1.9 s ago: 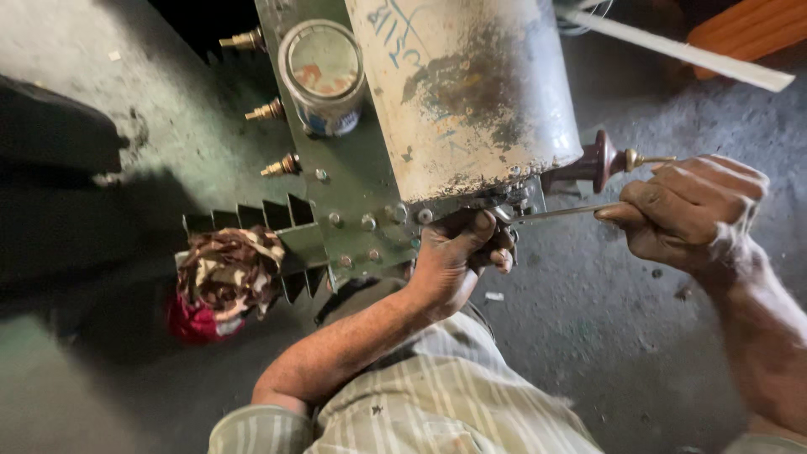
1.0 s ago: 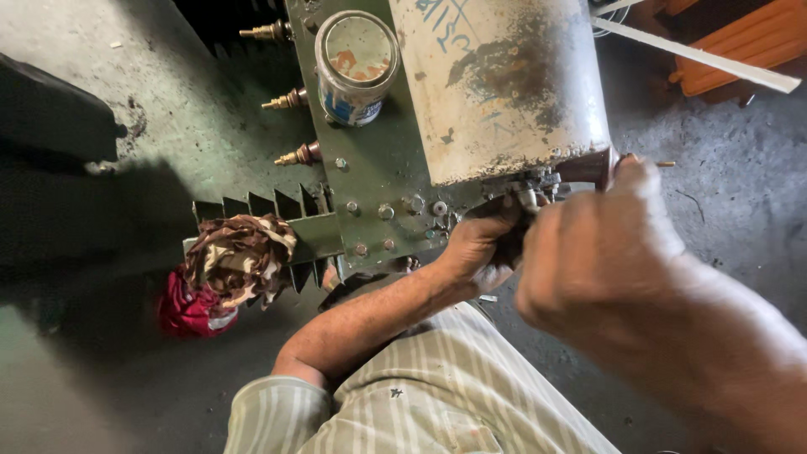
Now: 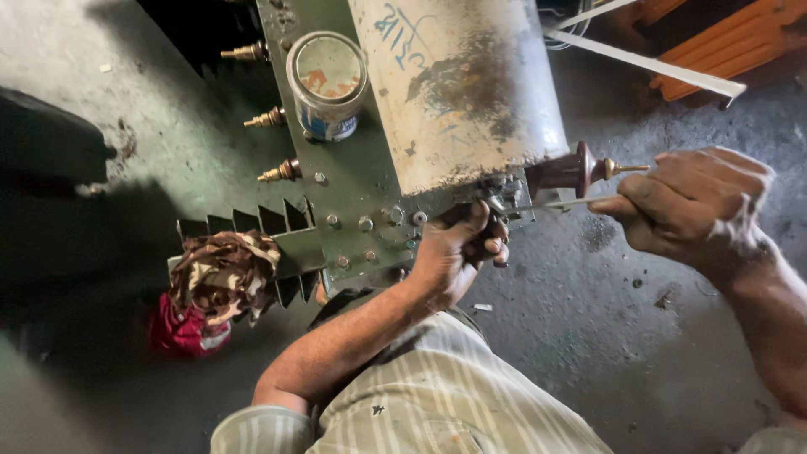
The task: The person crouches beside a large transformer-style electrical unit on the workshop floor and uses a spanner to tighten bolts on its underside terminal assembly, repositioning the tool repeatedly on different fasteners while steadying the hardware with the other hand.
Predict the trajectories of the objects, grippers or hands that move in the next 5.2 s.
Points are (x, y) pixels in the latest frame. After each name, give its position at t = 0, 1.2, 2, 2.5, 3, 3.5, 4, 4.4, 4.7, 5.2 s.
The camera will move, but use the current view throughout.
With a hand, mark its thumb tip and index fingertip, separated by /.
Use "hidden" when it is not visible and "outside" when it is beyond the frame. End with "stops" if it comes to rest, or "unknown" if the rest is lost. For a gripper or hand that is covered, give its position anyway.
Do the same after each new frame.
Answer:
steel ring spanner: (577, 203) (547, 230) (594, 234) (617, 242) (596, 234) (480, 225) (497, 230) (574, 213) (585, 211) (570, 222)
left hand: (476, 205)/(489, 216) (513, 209)/(535, 211) (523, 221)/(546, 225) (521, 224)/(544, 238) (513, 252)/(526, 244) (469, 227)/(463, 238) (459, 212)/(462, 211) (478, 206)/(500, 204) (488, 205)/(515, 203) (496, 212)/(520, 218)
right hand: (603, 208)/(637, 200) (579, 256)/(620, 263) (613, 259)/(650, 232) (646, 268)/(686, 240) (624, 245)/(652, 214) (483, 209)/(472, 221) (525, 235)/(533, 231) (609, 233)/(657, 225) (603, 235)/(674, 215) (577, 239)/(600, 212)

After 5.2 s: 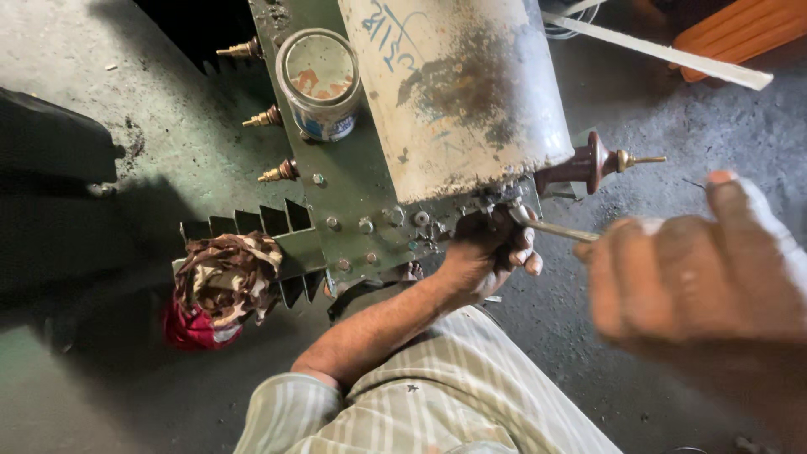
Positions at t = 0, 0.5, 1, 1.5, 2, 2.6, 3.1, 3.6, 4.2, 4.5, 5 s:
steel ring spanner: (574, 233) (592, 238) (571, 240) (514, 242) (468, 219) (520, 232) (546, 268) (552, 238) (521, 241) (527, 242) (543, 232)
left hand: (499, 213)/(525, 219) (499, 228)/(521, 234) (486, 258)/(500, 263) (458, 288)/(467, 267) (438, 237)/(446, 233) (456, 225)/(462, 224) (478, 213)/(488, 206) (475, 233)/(487, 223) (479, 224)/(497, 226) (482, 222)/(499, 224) (477, 225)/(493, 219)
right hand: (582, 250)/(607, 224) (628, 254)/(679, 226) (604, 256)/(609, 213) (540, 215)/(537, 216) (493, 211)/(495, 207) (561, 230)/(581, 237) (580, 292)/(602, 298) (589, 242)/(609, 248) (541, 261)/(555, 253) (536, 262)/(547, 251) (598, 253)/(607, 243)

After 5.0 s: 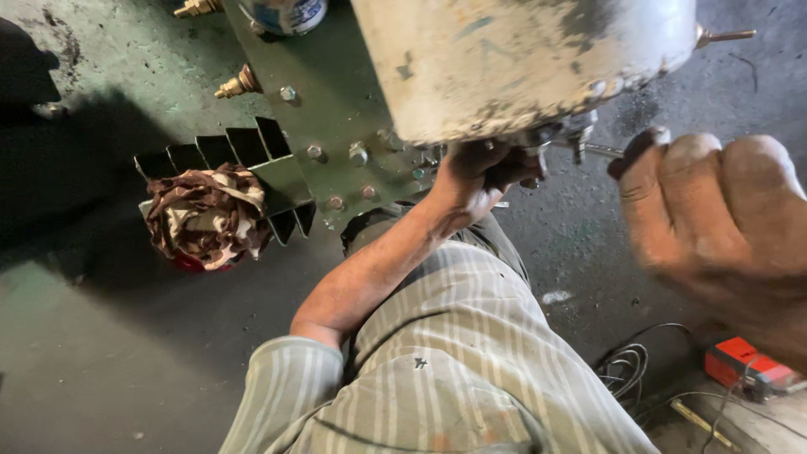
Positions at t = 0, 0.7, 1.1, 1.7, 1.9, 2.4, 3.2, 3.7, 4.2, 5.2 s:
steel ring spanner: (598, 150) (544, 147) (609, 145) (631, 143) (622, 140) (613, 139) (600, 137) (607, 131) stops
left hand: (503, 139)/(522, 128) (497, 149)/(503, 139) (498, 130)/(520, 140) (516, 127)/(537, 133) (515, 127)/(532, 129) (467, 142)/(473, 130) (509, 119)/(528, 124) (516, 129)/(529, 128) (493, 128)/(493, 114) (528, 117)/(547, 124)
right hand: (673, 179)/(692, 166) (575, 121)/(567, 123) (679, 155)/(697, 152) (667, 166)/(708, 146) (670, 151)/(703, 150) (527, 107)/(528, 87) (687, 146)/(705, 163) (705, 136)/(730, 164) (530, 109)/(524, 77) (682, 122)/(718, 145)

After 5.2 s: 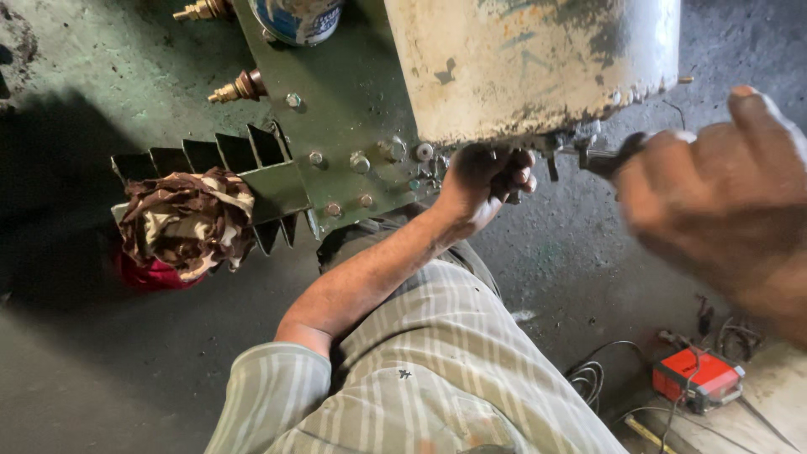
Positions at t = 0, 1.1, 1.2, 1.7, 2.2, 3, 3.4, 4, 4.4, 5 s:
steel ring spanner: (583, 153) (517, 166) (516, 181) (491, 242) (500, 232) (509, 201) (535, 176) (534, 179) (561, 169) (544, 176)
left hand: (508, 140)/(525, 147) (481, 174)/(485, 168) (475, 187)/(479, 175) (418, 179)/(419, 169) (372, 199)/(383, 186) (416, 200)/(411, 175) (451, 174)/(464, 174) (472, 161)/(492, 169) (482, 164)/(500, 164) (486, 165)/(487, 164)
right hand: (642, 146)/(670, 165) (528, 154)/(519, 151) (538, 172)/(532, 174) (510, 238)/(512, 228) (518, 226)/(520, 209) (533, 199)/(541, 181) (572, 193)/(607, 204) (592, 200)/(620, 197) (621, 196)/(627, 181) (549, 169)/(548, 163)

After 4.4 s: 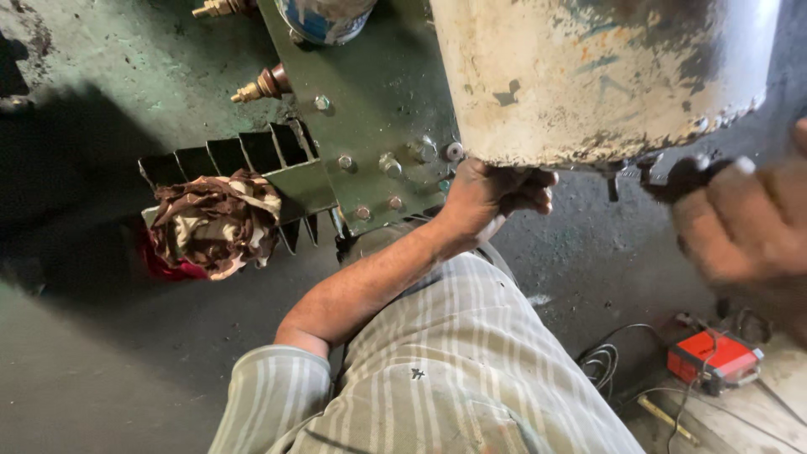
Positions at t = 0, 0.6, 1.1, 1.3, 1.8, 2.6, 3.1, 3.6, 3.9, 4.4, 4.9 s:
steel ring spanner: (612, 173) (589, 177) (573, 179) (604, 185) (591, 218) (571, 200) (571, 174) (571, 159) (623, 192) (596, 201) (577, 207)
left hand: (522, 164)/(540, 162) (527, 166)/(527, 164) (520, 170)/(527, 165) (525, 169)/(536, 167) (527, 157)/(556, 151) (530, 156)/(543, 153) (519, 169)/(522, 159) (527, 161)/(526, 164) (523, 156)/(538, 158) (526, 138)/(544, 146) (533, 144)/(549, 143)
right hand: (678, 203)/(687, 188) (588, 165)/(587, 158) (626, 182)/(644, 182) (644, 203)/(678, 203) (623, 268)/(625, 241) (612, 250)/(633, 229) (679, 178)/(703, 182) (601, 158)/(607, 156) (665, 219)/(686, 216) (644, 230)/(647, 229) (622, 253)/(640, 237)

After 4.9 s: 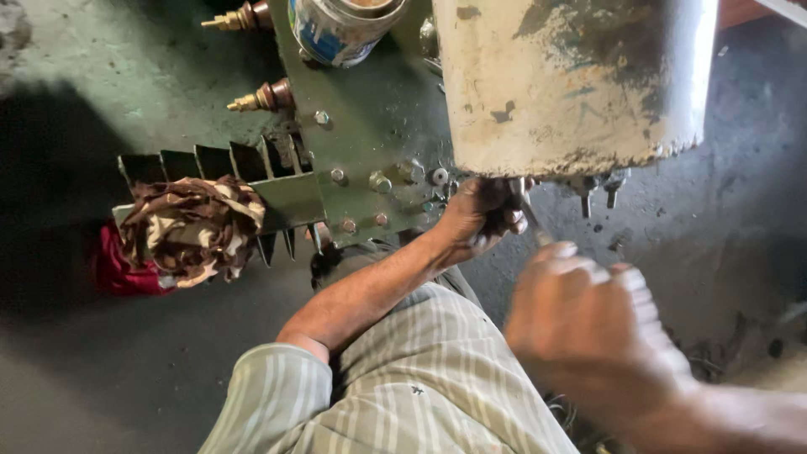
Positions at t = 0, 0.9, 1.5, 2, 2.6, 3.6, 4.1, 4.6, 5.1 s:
steel ring spanner: (538, 231) (592, 223) (559, 199) (541, 186) (574, 231) (535, 227) (528, 229) (581, 271) (562, 224)
left hand: (502, 180)/(516, 181) (492, 197)/(500, 196) (480, 214)/(482, 203) (504, 190)/(510, 189) (502, 182)/(527, 186) (525, 182)/(532, 199) (512, 201)/(520, 194) (499, 196)/(510, 185) (476, 212)/(480, 210)
right hand: (575, 273)/(590, 259) (635, 242)/(649, 228) (596, 207)/(598, 202) (580, 182)/(586, 187) (604, 265)/(642, 260) (549, 266)/(562, 237) (547, 261)/(557, 245) (617, 280)/(622, 267) (633, 269)/(642, 245)

